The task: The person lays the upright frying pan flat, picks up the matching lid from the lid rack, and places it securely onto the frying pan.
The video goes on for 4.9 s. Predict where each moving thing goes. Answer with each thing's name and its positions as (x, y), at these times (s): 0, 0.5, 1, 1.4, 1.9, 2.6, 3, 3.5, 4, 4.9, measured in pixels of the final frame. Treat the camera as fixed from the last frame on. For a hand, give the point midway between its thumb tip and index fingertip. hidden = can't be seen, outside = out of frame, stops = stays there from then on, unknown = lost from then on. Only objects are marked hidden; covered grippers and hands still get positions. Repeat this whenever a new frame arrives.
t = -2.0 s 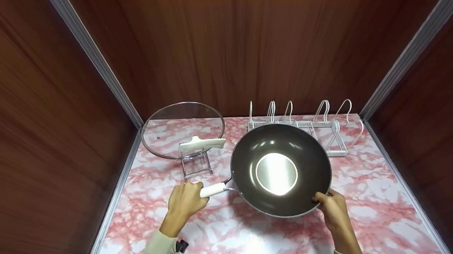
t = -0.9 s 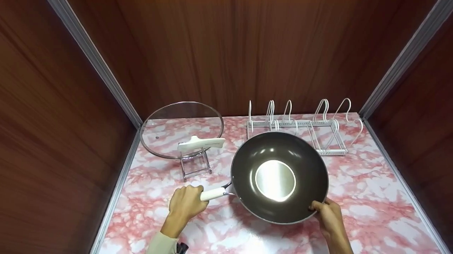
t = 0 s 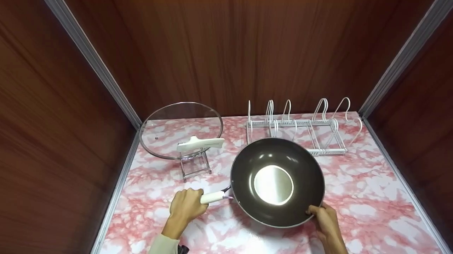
right hand: (310, 205) (307, 206) (306, 208) (305, 208) (305, 209) (305, 211) (304, 211) (301, 210) (302, 208) (302, 206)

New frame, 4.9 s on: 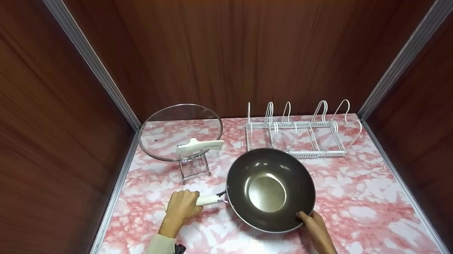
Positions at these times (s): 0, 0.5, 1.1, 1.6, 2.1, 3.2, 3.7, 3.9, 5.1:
left hand: (200, 202) (204, 202) (208, 197) (200, 188) (194, 181) (186, 172) (184, 167) (184, 165) (187, 160)
right hand: (301, 208) (307, 203) (315, 202) (319, 195) (309, 184) (275, 166) (266, 162) (262, 160) (238, 152)

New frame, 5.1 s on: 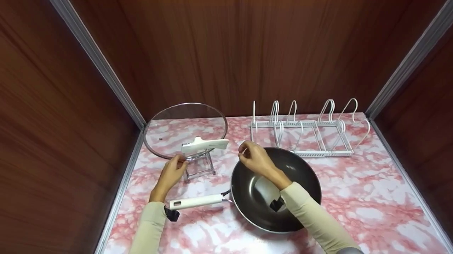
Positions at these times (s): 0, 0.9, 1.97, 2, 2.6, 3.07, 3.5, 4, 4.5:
right hand: (243, 151) (231, 146) (221, 143) (220, 143) (217, 144) (216, 144) (216, 144) stops

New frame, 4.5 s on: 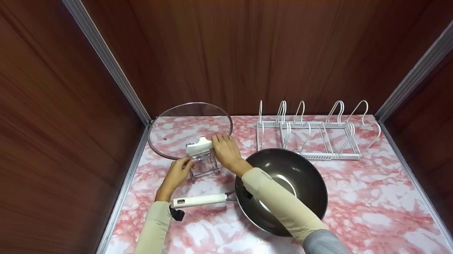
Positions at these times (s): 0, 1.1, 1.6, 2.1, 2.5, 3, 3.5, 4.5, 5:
glass lid with white handle: (190, 131) (190, 131) (190, 131) (190, 132) (189, 131) (189, 131) (189, 128) (191, 122) (194, 118)
right hand: (217, 143) (215, 142) (215, 141) (215, 143) (215, 142) (215, 142) (215, 139) (217, 135) (220, 133)

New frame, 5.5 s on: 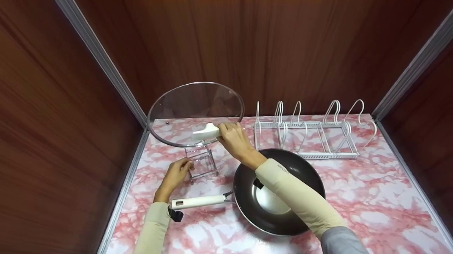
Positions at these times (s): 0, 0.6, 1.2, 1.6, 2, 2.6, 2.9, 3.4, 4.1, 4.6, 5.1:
glass lid with white handle: (196, 114) (203, 111) (210, 116) (211, 122) (215, 126) (219, 131) (222, 134) (226, 139) (230, 145) (235, 149) (241, 153)
left hand: (197, 161) (197, 161) (196, 161) (195, 164) (195, 162) (196, 161) (196, 161) (195, 159) (196, 158) (198, 162) (205, 174)
right hand: (223, 130) (230, 128) (235, 130) (235, 133) (240, 135) (244, 138) (246, 140) (251, 143) (255, 148) (261, 151) (268, 154)

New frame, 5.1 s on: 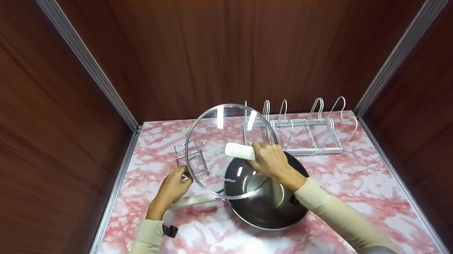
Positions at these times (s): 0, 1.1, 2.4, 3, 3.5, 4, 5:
glass lid with white handle: (231, 152) (245, 161) (256, 169) (261, 174) (262, 177) (264, 179) (266, 185)
left hand: (196, 174) (202, 202) stops
right hand: (257, 151) (269, 161) (279, 167) (284, 170) (285, 172) (287, 175) (288, 180)

